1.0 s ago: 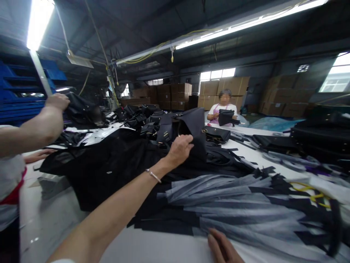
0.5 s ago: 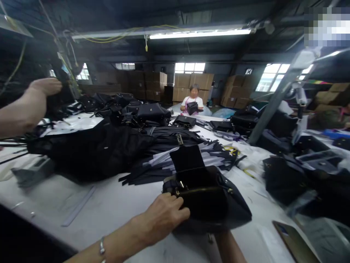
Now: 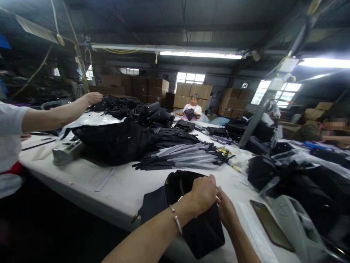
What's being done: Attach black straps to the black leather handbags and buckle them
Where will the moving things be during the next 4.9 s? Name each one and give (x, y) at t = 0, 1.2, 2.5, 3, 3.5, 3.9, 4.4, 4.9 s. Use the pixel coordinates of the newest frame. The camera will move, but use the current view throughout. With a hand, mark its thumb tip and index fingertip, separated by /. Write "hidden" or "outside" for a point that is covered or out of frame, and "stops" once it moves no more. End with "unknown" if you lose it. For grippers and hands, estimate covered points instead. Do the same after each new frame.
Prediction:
black leather handbag: (186, 212) (196, 194) hidden hidden (191, 196) stops
black strap with translucent wrap: hidden hidden hidden hidden hidden (196, 150) (216, 147) (216, 163)
left hand: (214, 188)/(212, 182) (181, 174)/(185, 165) (155, 159)/(155, 157) (159, 157)/(158, 155) (165, 147)/(165, 145) (189, 161)/(193, 155) (181, 171)/(185, 163) (167, 174)/(167, 175)
right hand: (219, 185)/(214, 182) (213, 218)/(217, 200) unknown

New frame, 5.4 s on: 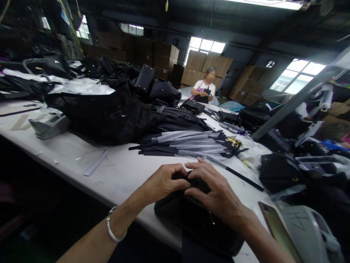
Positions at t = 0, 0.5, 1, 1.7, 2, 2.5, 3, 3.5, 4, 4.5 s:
left hand: (188, 186)/(188, 183) (178, 176)/(177, 174) (184, 174)/(180, 171) (182, 197)/(184, 183) (185, 200)/(186, 188) (185, 195)/(186, 189) (185, 193)/(186, 189) (185, 192)/(186, 188) (192, 202)/(187, 188) (193, 194)/(188, 189)
right hand: (191, 187)/(191, 180) (187, 185)/(186, 176) (189, 178)/(186, 173) (195, 185)/(192, 188) (195, 192)/(193, 195) (195, 192)/(192, 197) (194, 192)/(192, 200) (193, 191)/(193, 198) (192, 189)/(193, 196) (194, 193)/(194, 202)

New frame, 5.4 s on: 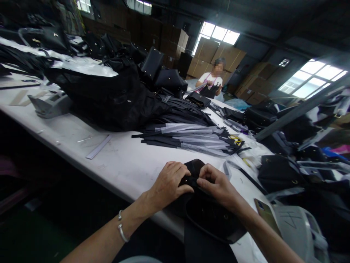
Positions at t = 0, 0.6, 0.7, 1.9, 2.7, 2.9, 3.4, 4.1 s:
black strap with translucent wrap: (226, 167) (227, 168) (227, 169) (229, 178) (229, 181) (229, 183) (223, 194) (235, 185)
left hand: (194, 188)/(189, 178) (183, 178)/(185, 180) (183, 178)/(185, 179) (156, 178)/(155, 180) (149, 172)/(151, 169) (168, 174)/(171, 171) (181, 182)/(182, 182) (182, 182)/(181, 184)
right hand: (197, 179)/(202, 179) (194, 185)/(191, 175) (190, 190)/(188, 173) (191, 186)/(188, 179) (191, 185)/(189, 179) (191, 185)/(188, 177) (210, 170)/(205, 160) (194, 186)/(191, 188)

